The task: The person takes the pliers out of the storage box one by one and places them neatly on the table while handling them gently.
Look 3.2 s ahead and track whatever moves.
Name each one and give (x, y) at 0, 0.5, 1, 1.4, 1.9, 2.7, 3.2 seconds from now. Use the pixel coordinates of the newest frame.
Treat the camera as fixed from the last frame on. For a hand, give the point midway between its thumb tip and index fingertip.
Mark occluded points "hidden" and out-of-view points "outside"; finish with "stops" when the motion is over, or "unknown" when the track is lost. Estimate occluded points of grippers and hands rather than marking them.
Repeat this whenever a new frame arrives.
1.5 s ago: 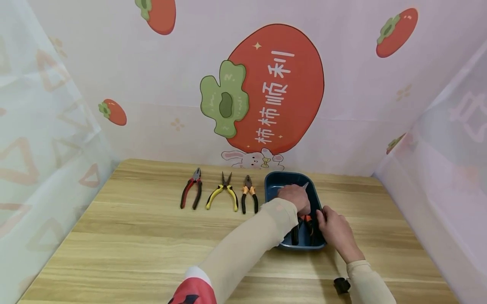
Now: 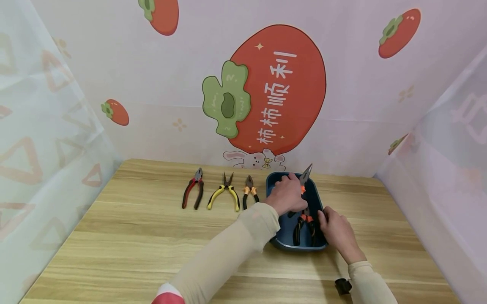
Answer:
orange-handled long-nose pliers: (301, 186) (295, 182) (285, 178) (274, 172) (258, 167) (232, 163) (216, 163)
left hand: (295, 191) (289, 185) (278, 182) (267, 174) (254, 173) (229, 169) (215, 170)

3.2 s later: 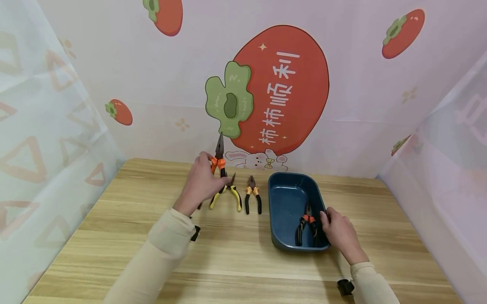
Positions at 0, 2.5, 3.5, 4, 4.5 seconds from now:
orange-handled long-nose pliers: (218, 163) (169, 180) (173, 181) stops
left hand: (217, 170) (165, 186) (165, 189) (168, 193) (170, 195)

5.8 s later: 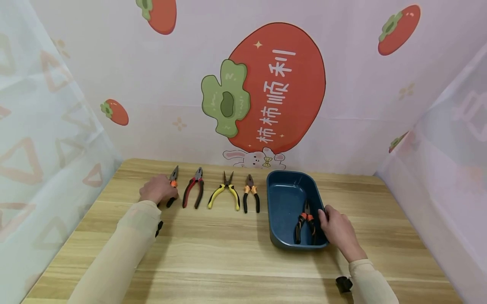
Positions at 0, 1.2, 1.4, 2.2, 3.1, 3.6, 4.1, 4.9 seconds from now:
left hand: (168, 196) (213, 172) (228, 173) (270, 178) (299, 194) (304, 201) (310, 204) (308, 214)

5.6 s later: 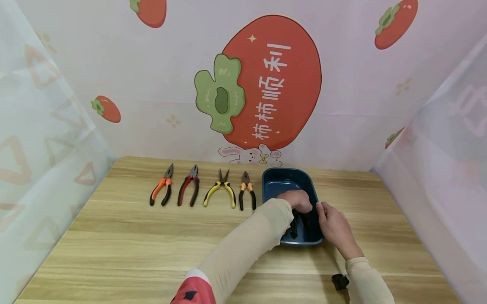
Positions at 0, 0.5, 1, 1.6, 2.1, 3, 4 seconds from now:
black pliers with orange trim: (300, 215) (300, 209) (298, 211) (300, 210) (300, 202) (298, 187) (282, 171)
left hand: (303, 211) (302, 214) (301, 213) (301, 208) (299, 206) (298, 193) (281, 184)

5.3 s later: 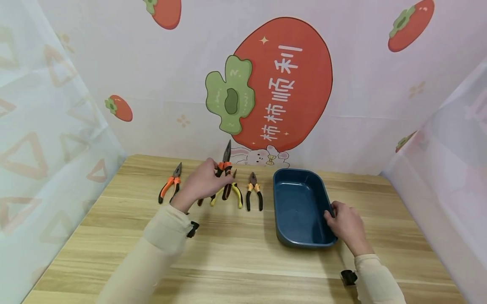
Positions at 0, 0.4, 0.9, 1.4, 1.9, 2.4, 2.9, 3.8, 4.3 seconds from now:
black pliers with orange trim: (224, 165) (198, 163) (173, 162) (156, 167) (148, 170) (148, 172) (149, 176) (152, 179) (152, 179)
dark blue storage box: (304, 208) (304, 208) (304, 208) (305, 208) (304, 208) (304, 207) (304, 208) (310, 205) (316, 204)
left hand: (222, 176) (195, 171) (170, 169) (152, 174) (143, 177) (144, 183) (143, 187) (146, 190) (146, 190)
right hand: (326, 215) (326, 215) (326, 216) (326, 215) (326, 215) (326, 214) (326, 215) (332, 213) (338, 211)

